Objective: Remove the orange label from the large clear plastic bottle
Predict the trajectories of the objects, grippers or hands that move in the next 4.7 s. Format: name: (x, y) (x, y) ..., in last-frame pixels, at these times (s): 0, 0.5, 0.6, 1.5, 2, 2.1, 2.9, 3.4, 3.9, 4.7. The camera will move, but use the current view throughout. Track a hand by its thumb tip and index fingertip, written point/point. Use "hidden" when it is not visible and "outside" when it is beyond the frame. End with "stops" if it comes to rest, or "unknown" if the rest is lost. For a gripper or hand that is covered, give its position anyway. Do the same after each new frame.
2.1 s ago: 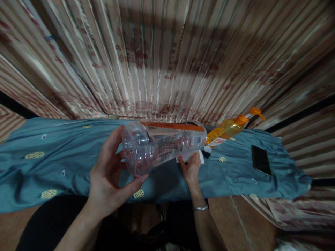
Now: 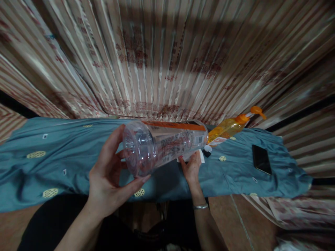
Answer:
left hand: (151, 179)/(120, 130) (149, 174)/(122, 129) (149, 173)/(121, 129) (152, 173)/(123, 127) (148, 169)/(123, 126) (149, 170)/(123, 127) (154, 174)/(125, 127) stops

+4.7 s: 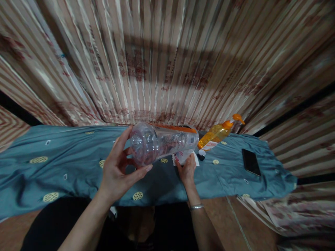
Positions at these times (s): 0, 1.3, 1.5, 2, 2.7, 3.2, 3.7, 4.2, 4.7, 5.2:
left hand: (152, 169)/(130, 128) (152, 166)/(131, 138) (152, 166)/(130, 138) (152, 167)/(130, 138) (151, 165)/(131, 138) (153, 166)/(131, 138) (153, 165)/(133, 138) stops

